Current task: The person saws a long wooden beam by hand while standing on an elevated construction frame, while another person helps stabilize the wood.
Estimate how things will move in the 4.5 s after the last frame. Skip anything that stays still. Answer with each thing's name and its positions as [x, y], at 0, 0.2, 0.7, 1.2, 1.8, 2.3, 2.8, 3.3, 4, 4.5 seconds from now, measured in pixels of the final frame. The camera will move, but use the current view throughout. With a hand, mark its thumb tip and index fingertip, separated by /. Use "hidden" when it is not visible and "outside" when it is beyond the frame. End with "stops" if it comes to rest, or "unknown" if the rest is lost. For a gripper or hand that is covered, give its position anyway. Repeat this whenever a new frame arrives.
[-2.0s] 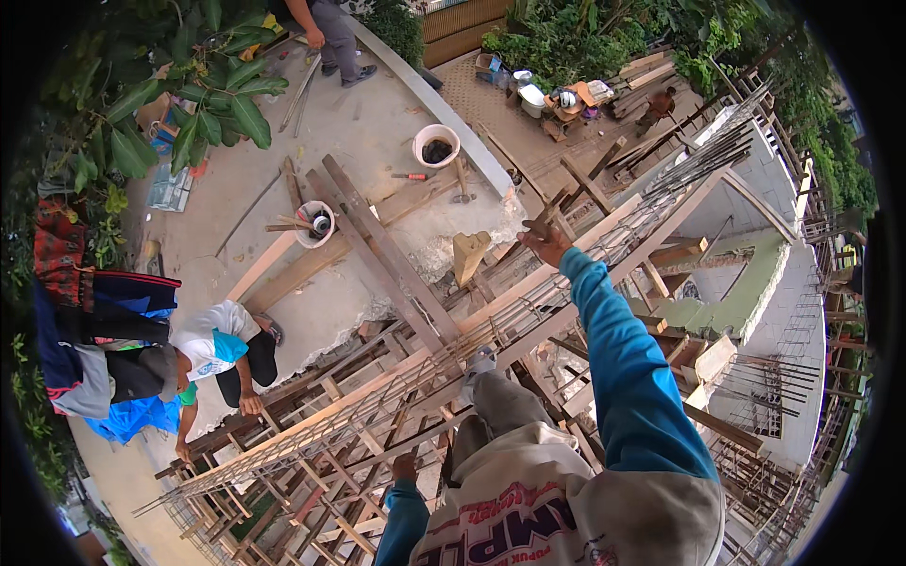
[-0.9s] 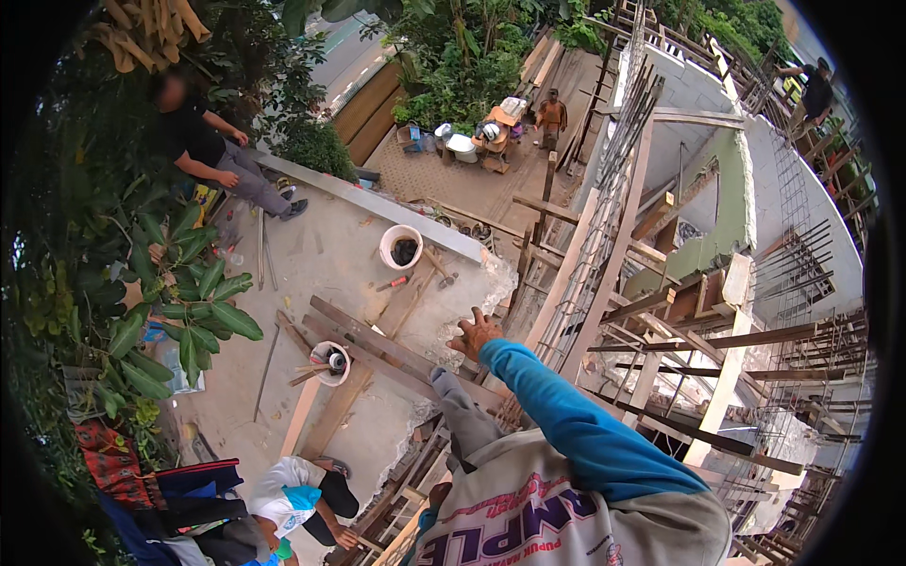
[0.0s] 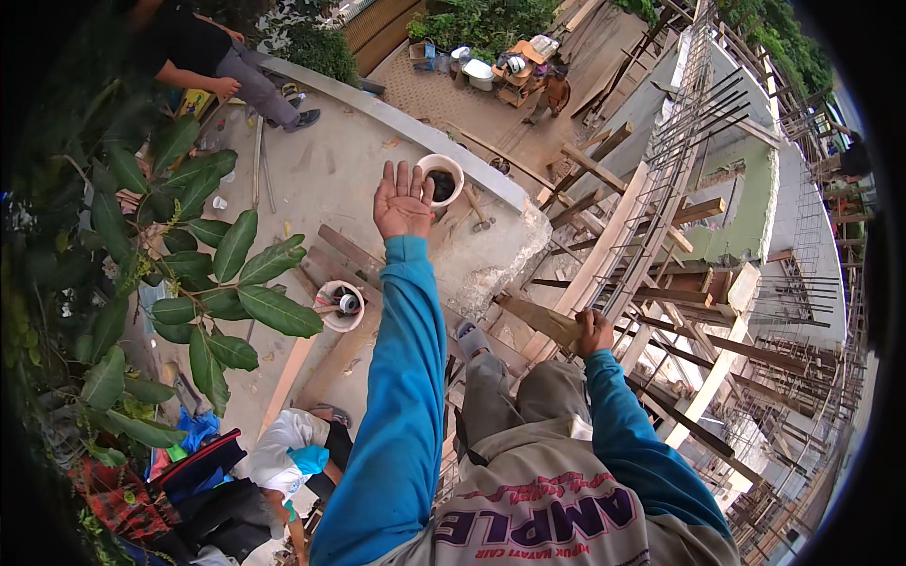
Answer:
left hand: [386, 194]/[382, 179] [352, 222]/[362, 203] [446, 430]/[443, 431] [449, 342]/[448, 337] [392, 418]/[394, 418] [408, 364]/[409, 367] [393, 207]/[392, 206] [340, 196]/[340, 200] [291, 212]/[293, 216] [262, 121]/[265, 124]
right hand: [588, 309]/[580, 317] [586, 310]/[579, 318] [587, 312]/[578, 322] [588, 312]/[580, 322] [588, 308]/[578, 317] [588, 316]/[584, 326] [570, 291]/[568, 299] [470, 226]/[470, 231] [414, 126]/[419, 129] [368, 74]/[372, 76]

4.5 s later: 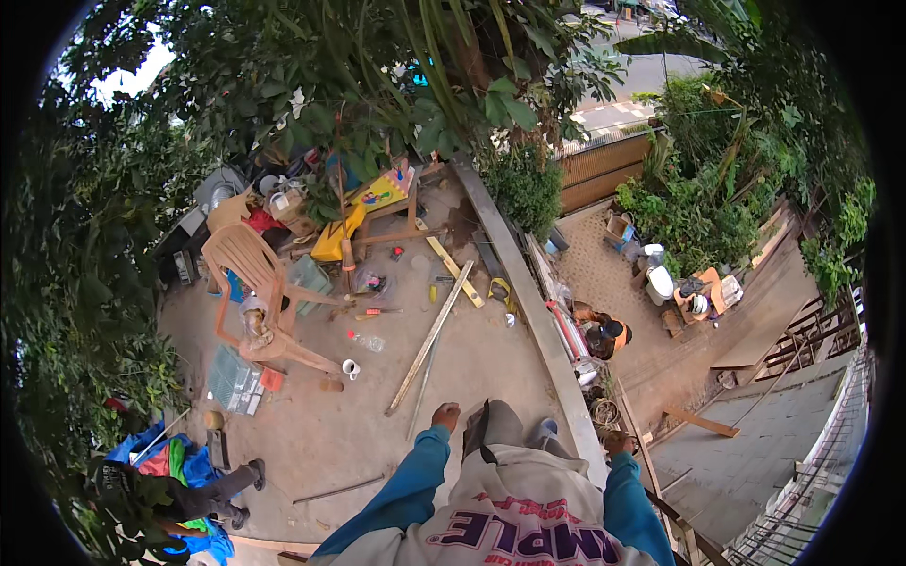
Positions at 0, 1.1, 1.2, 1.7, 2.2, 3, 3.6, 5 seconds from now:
left hand: [458, 411]/[458, 408] [503, 316]/[502, 316] [512, 338]/[511, 337] [471, 339]/[470, 338] [473, 351]/[471, 352] [473, 350]/[473, 350] [479, 383]/[479, 371] [487, 376]/[486, 370]
right hand: [607, 436]/[608, 432] [570, 428]/[567, 428] [574, 421]/[571, 420] [569, 427]/[567, 429] [573, 417]/[573, 419] [561, 413]/[560, 414] [547, 378]/[545, 379] [546, 335]/[546, 336]

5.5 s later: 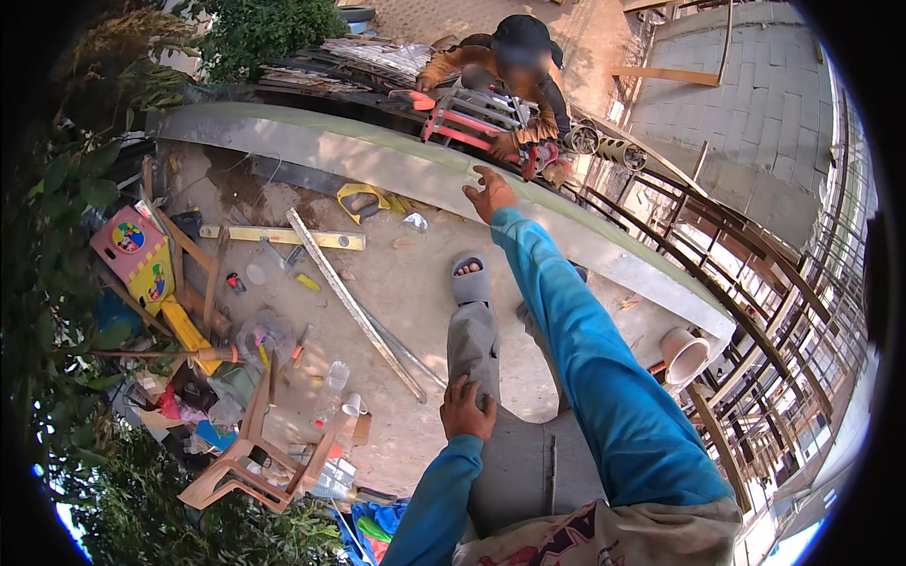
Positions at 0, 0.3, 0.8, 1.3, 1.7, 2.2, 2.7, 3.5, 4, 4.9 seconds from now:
hand saw with orange handle: [432, 96] [432, 96] [451, 157] [579, 326] [656, 465] [581, 498] [625, 524] [634, 516] [663, 534] [700, 537]
left hand: [489, 398]/[478, 383] [490, 400]/[478, 385] [484, 400]/[470, 385] [492, 402]/[477, 380] [457, 341]/[451, 318] [626, 361]/[623, 343] [720, 453]/[721, 441] [742, 501]/[748, 497] [747, 490]/[748, 487] [747, 484]/[750, 480]
right hand: [466, 191]/[477, 169] [431, 160]/[445, 132] [445, 191]/[445, 182] [556, 380]/[562, 350] [626, 481]/[623, 471] [579, 499]/[569, 496] [616, 533]/[605, 528] [630, 525]/[620, 523] [653, 543]/[651, 541] [689, 541]/[688, 538]

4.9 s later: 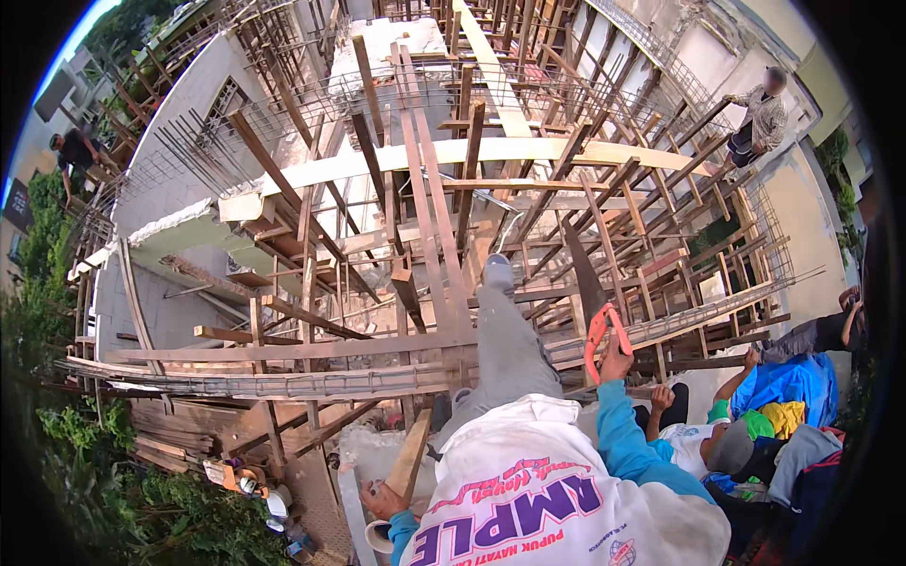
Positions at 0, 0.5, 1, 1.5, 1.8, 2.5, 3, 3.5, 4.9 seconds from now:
hand saw with orange handle: [595, 304] [536, 250] [509, 185] [548, 206] [536, 214] [511, 146] [529, 135] [537, 125] [644, 84]
left hand: [381, 486]/[373, 485] [385, 407]/[374, 409] [321, 343]/[305, 348] [280, 218]/[268, 215] [294, 299]/[279, 307] [354, 87]/[349, 89] [370, 124]/[361, 129] [390, 92]/[387, 95] [555, 53]/[555, 55]
right hand: [614, 331]/[606, 346] [551, 262]/[549, 275] [523, 191]/[527, 204] [555, 207]/[561, 218] [544, 209]/[550, 222] [520, 136]/[525, 154] [539, 125]/[539, 145] [540, 121]/[541, 133] [637, 79]/[641, 88]

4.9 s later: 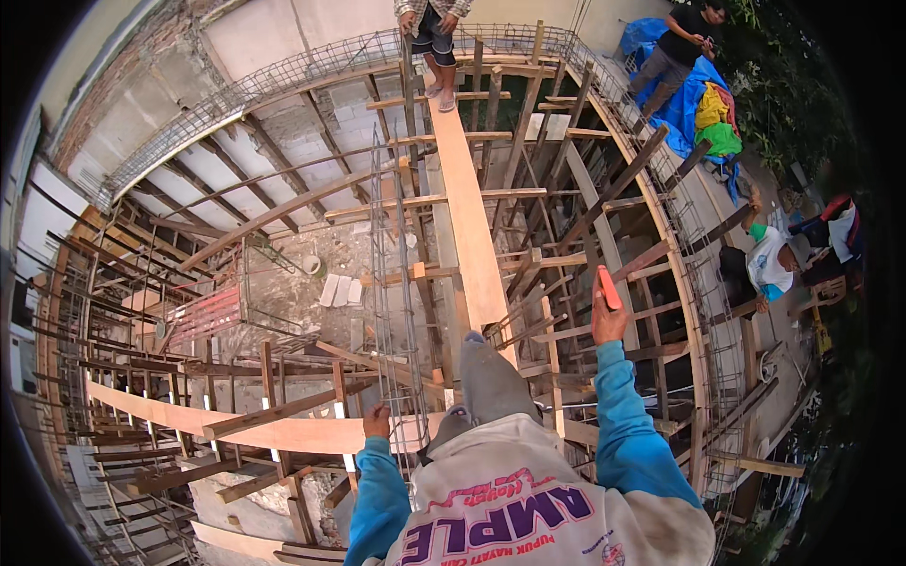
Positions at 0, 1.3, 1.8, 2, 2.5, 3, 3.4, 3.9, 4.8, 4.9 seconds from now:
hand saw with orange handle: [603, 279] [535, 340] [554, 278] [549, 224] [508, 111] [501, 131] [472, 95] [452, 79] [428, 109] [426, 110]
long dark wooden beam: [409, 92] [409, 92] [409, 92] [409, 92] [409, 92] [384, 93] [387, 99] [392, 101] [363, 76] [366, 73]
left hand: [389, 407]/[385, 402] [483, 267]/[488, 261] [465, 188]/[463, 188] [431, 126]/[422, 125] [404, 54]/[384, 58] [405, 51]/[392, 52] [404, 55]/[394, 56] [406, 56]/[394, 57] [397, 48]/[391, 49] [398, 45]/[394, 46]
right hand: [597, 293]/[604, 286] [522, 345]/[528, 354] [547, 283]/[560, 290] [546, 228]/[558, 233] [517, 110]/[521, 118] [500, 130]/[508, 135] [473, 94]/[479, 100] [463, 80]/[464, 86] [443, 112]/[440, 117] [441, 114]/[440, 119]

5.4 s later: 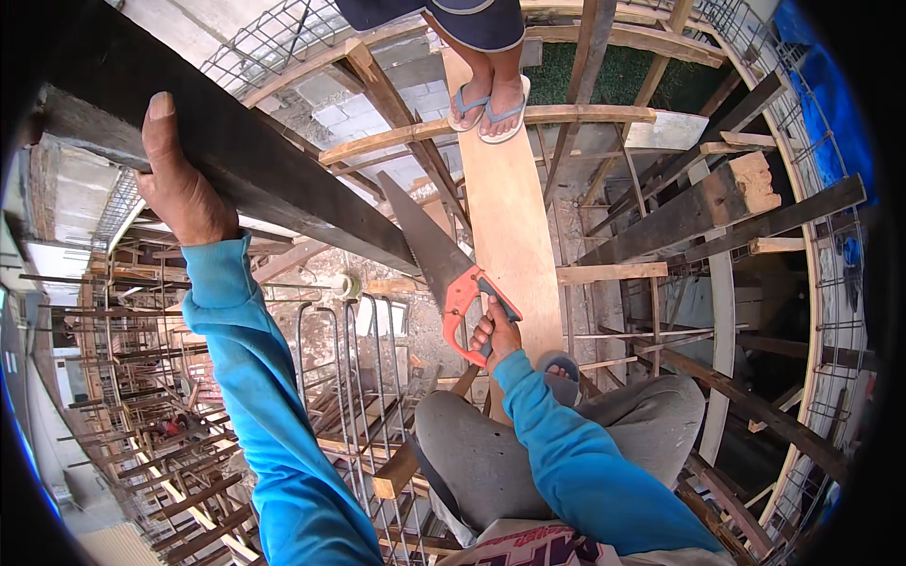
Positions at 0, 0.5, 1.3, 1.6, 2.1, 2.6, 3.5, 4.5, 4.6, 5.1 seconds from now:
hand saw with orange handle: [447, 269] [437, 252] [427, 233] [470, 293] [465, 289] [457, 279] [463, 285] [457, 285] [427, 242] [419, 228]
long dark wooden beam: [234, 158] [240, 154] [259, 168] [257, 166] [264, 165] [264, 165] [272, 167] [272, 176] [262, 172] [265, 168]
left hand: [161, 100]/[170, 94] [161, 95]/[171, 90] [146, 106]/[152, 78] [141, 113]/[151, 83] [141, 115]/[148, 81] [138, 117]/[145, 83] [162, 114]/[168, 87] [171, 106]/[177, 82] [176, 106]/[181, 85] [161, 112]/[168, 86]
right hand: [494, 296]/[494, 320] [481, 280]/[485, 304] [470, 256]/[479, 278] [509, 319]/[519, 343] [506, 314]/[515, 333] [500, 306]/[503, 320] [507, 319]/[512, 332] [501, 309]/[507, 331] [465, 265]/[471, 284] [457, 258]/[464, 275]

